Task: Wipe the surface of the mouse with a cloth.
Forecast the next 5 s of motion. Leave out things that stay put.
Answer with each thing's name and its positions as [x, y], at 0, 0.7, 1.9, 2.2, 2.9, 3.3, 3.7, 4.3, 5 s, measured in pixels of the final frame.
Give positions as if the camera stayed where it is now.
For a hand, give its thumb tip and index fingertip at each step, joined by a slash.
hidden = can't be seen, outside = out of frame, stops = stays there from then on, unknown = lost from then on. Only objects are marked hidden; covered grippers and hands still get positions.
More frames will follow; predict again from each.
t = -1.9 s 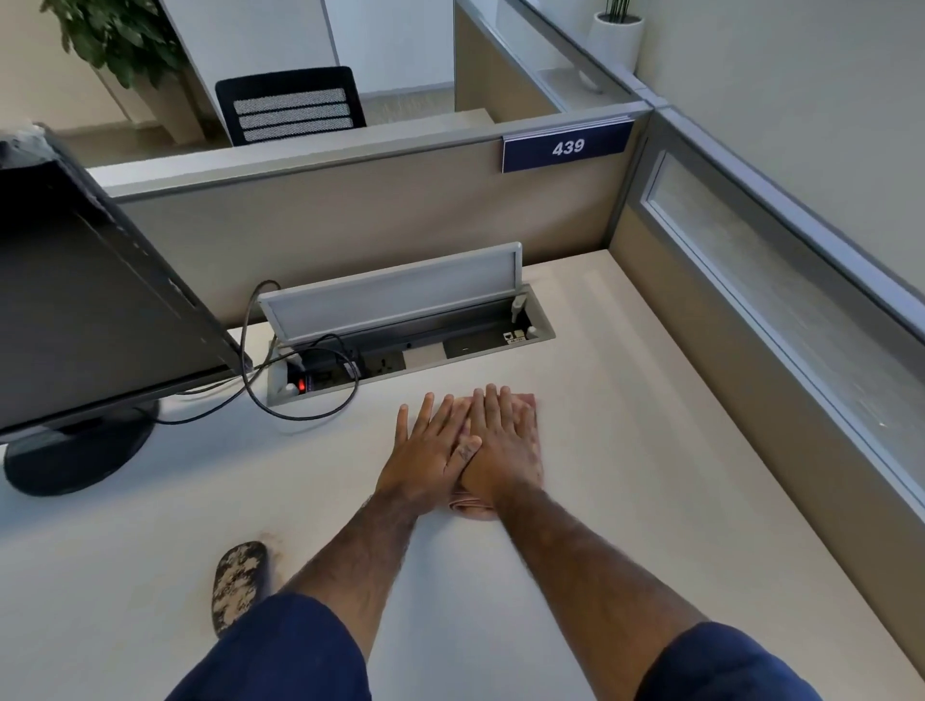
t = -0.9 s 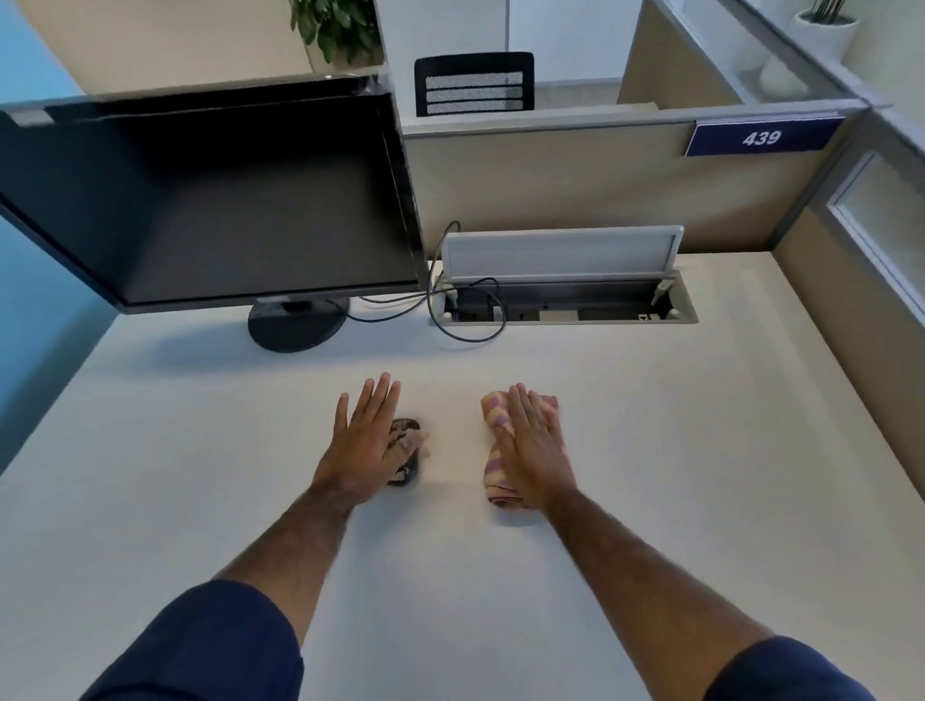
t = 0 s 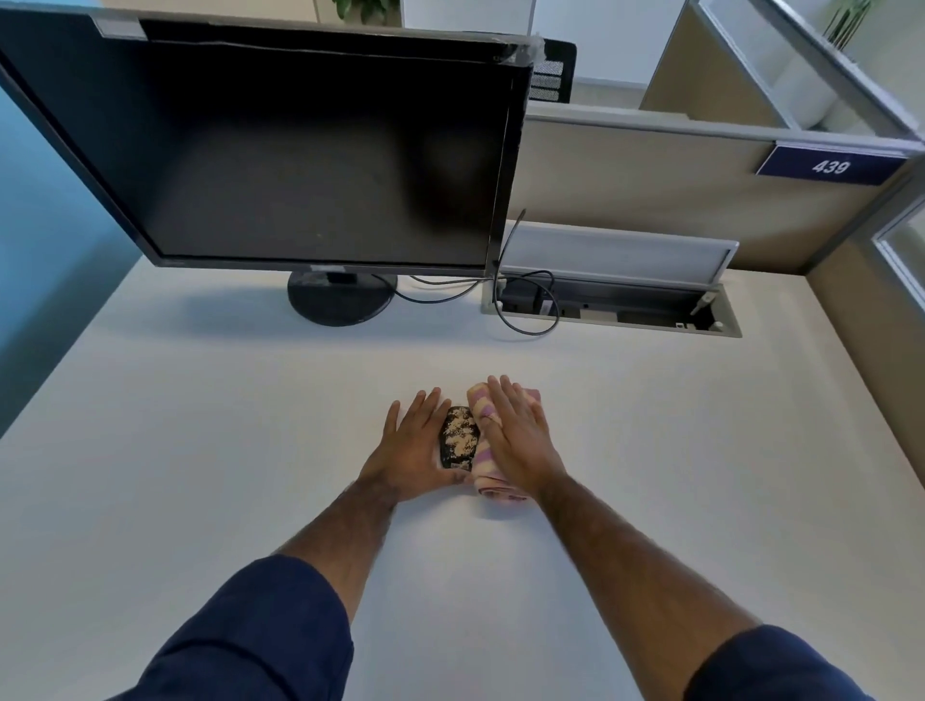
pink patterned cloth: [504, 442] [499, 446] [524, 459] [532, 462] [526, 463] [524, 456] [535, 471] [514, 456] [540, 480]
right hand: [488, 413]/[492, 379] [454, 430]/[463, 390] [475, 478]/[470, 415] [503, 491]/[476, 424] [497, 454]/[483, 411] [485, 469]/[461, 430] [502, 476]/[477, 434] [482, 479]/[453, 444] [510, 506]/[477, 466]

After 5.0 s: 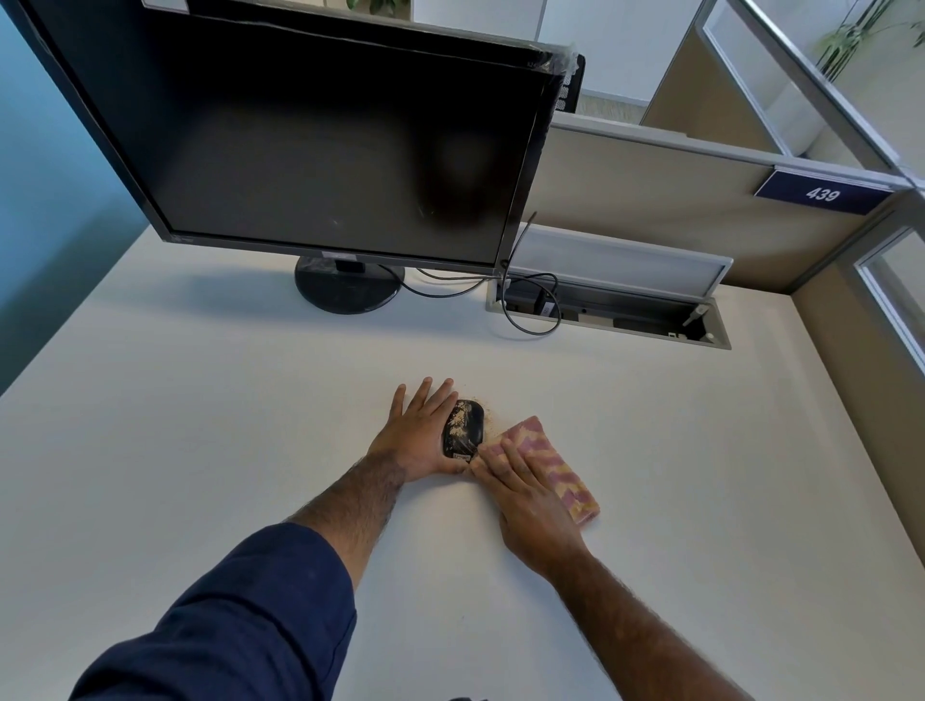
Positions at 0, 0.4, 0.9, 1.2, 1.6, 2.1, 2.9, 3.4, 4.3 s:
pink patterned cloth: [541, 473] [549, 480] [530, 461] [530, 460] [528, 470] [513, 477] [504, 481] [518, 474] [524, 479]
left hand: [474, 466]/[452, 389] [472, 440]/[439, 379] [448, 404]/[414, 370] [467, 411]/[418, 364] [467, 415]/[416, 363] [469, 415]/[408, 367] stops
right hand: [510, 497]/[480, 457] [522, 494]/[496, 450] [497, 458]/[479, 413] [496, 466]/[476, 423] [496, 494]/[467, 448] [483, 477]/[467, 433] [465, 502]/[450, 458] [488, 478]/[462, 462] [487, 499]/[466, 470]

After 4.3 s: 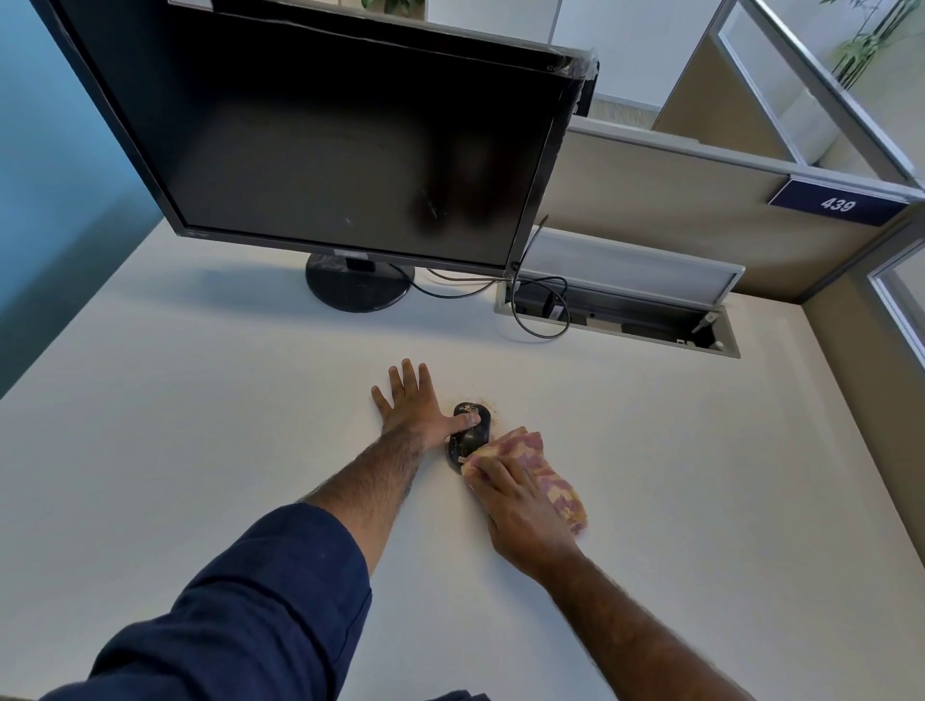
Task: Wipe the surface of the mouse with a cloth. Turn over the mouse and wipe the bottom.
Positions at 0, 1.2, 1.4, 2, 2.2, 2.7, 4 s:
pink patterned cloth: [530, 483] [548, 490] [531, 480] [497, 462] [499, 462] [502, 447] [509, 429]
left hand: [475, 417]/[416, 365] [476, 410]/[424, 357] [475, 442]/[421, 375] [474, 445]/[418, 379] [474, 446]/[416, 381] [466, 445]/[414, 380] [477, 449]/[410, 382]
right hand: [493, 502]/[472, 471] [519, 471]/[505, 453] [532, 433]/[526, 423] [479, 427]/[472, 403] [478, 442]/[467, 409] [471, 447]/[452, 425] [494, 389]/[475, 372]

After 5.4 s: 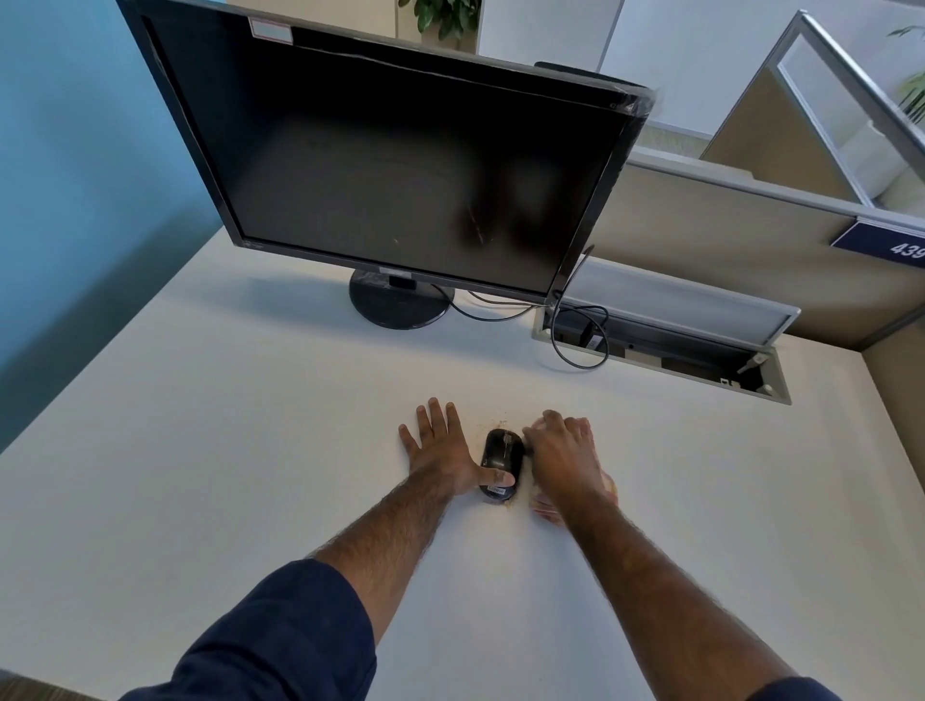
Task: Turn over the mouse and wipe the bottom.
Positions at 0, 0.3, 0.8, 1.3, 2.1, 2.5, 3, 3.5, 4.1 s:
pink patterned cloth: [568, 474] [551, 462] [538, 485] [537, 507] [550, 502] [543, 515] [568, 525] [545, 527] [546, 516]
right hand: [541, 452]/[529, 436] [518, 446]/[507, 422] [529, 452]/[513, 439] [535, 474]/[513, 447] [537, 436]/[528, 431] [535, 457]/[518, 451] [538, 456]/[530, 459] [534, 472]/[518, 468] [525, 454]/[515, 444]

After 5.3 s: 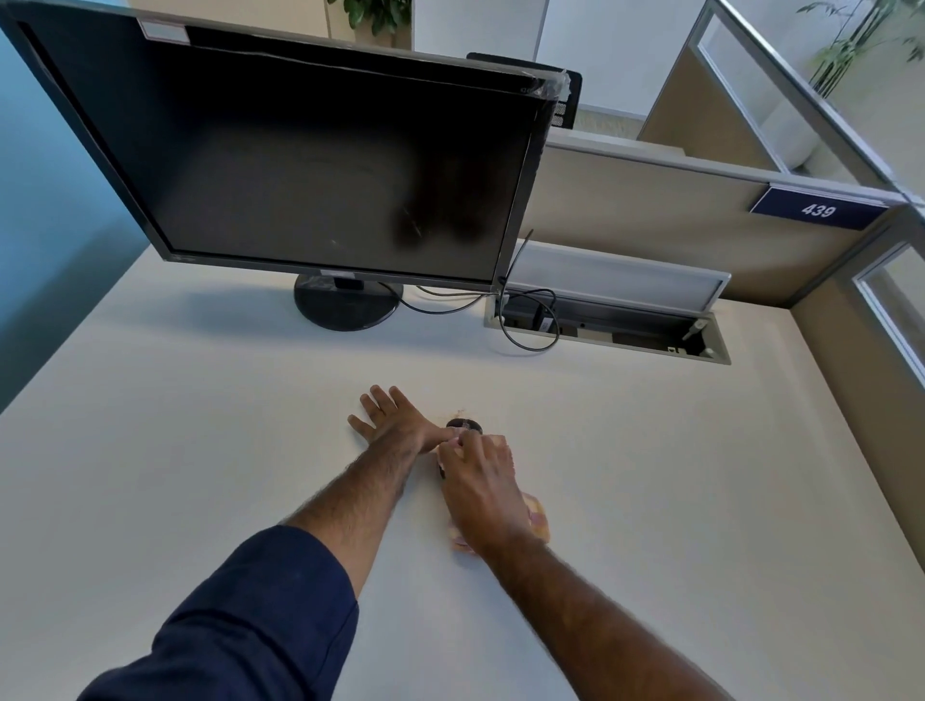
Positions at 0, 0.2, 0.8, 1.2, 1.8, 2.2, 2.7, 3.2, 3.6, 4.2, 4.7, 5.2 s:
black computer mouse: [462, 429] [465, 428] [460, 446] [461, 438] [462, 439] [463, 429] [463, 429] [464, 432] [461, 449] stops
pink patterned cloth: [500, 502] [496, 489] [501, 512] [492, 501] [497, 510] [486, 495] [490, 495] [491, 496] [496, 517] [497, 505] [501, 477] [502, 490]
right hand: [458, 476]/[451, 456] [453, 473]/[448, 452] [451, 528]/[450, 496] [459, 481]/[454, 465] [452, 484]/[448, 477] [456, 480]/[449, 458] [456, 473]/[450, 455] [440, 486]/[446, 468] [467, 540]/[465, 498] [477, 518]/[464, 495] [489, 413]/[479, 410] [488, 437]/[470, 439]

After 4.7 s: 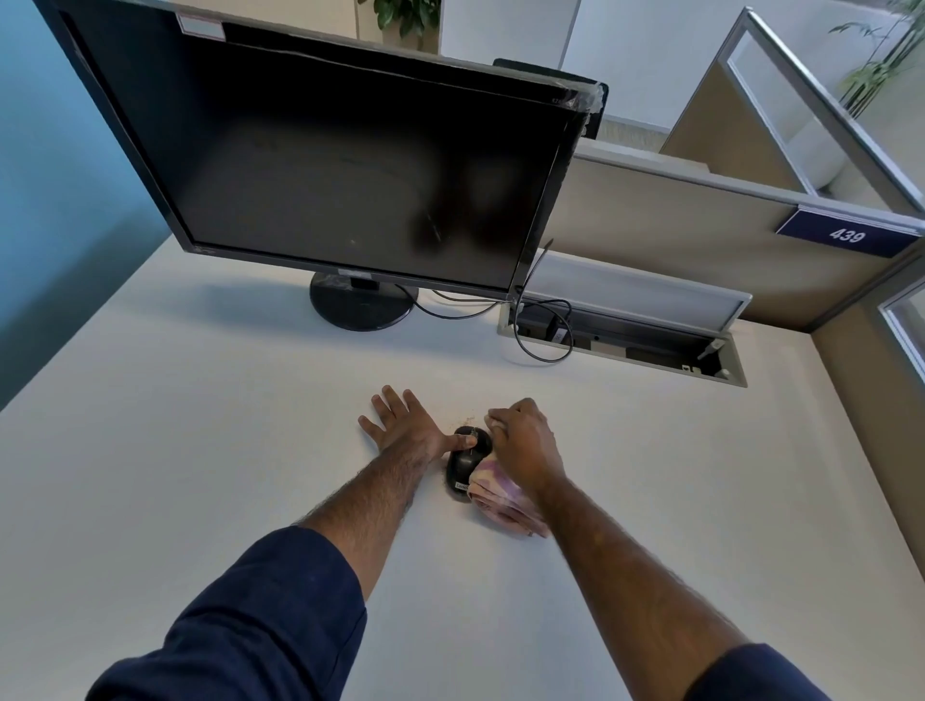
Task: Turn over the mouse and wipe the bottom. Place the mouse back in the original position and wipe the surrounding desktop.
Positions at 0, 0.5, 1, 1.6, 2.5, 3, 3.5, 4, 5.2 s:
black computer mouse: [467, 461] [466, 463] [468, 462] [467, 464] [471, 462] [440, 444] [375, 441] [386, 428] [444, 431]
pink patterned cloth: [507, 489] [508, 503] [514, 512] [548, 482] [530, 474] [530, 464] [455, 445] [451, 498] [509, 512]
left hand: [470, 442]/[398, 392] [472, 441]/[394, 391] [473, 441]/[396, 390] [473, 438]/[401, 390] [478, 514]/[476, 418] [450, 490]/[440, 396] [386, 487]/[367, 394] [395, 475]/[378, 383] [452, 473]/[447, 386]
right hand: [499, 423]/[489, 419] [496, 447]/[478, 448] [495, 501]/[477, 498] [549, 435]/[551, 417] [501, 476]/[546, 431] [520, 452]/[541, 419] [450, 445]/[445, 403] [436, 525]/[426, 472] [494, 536]/[483, 476]

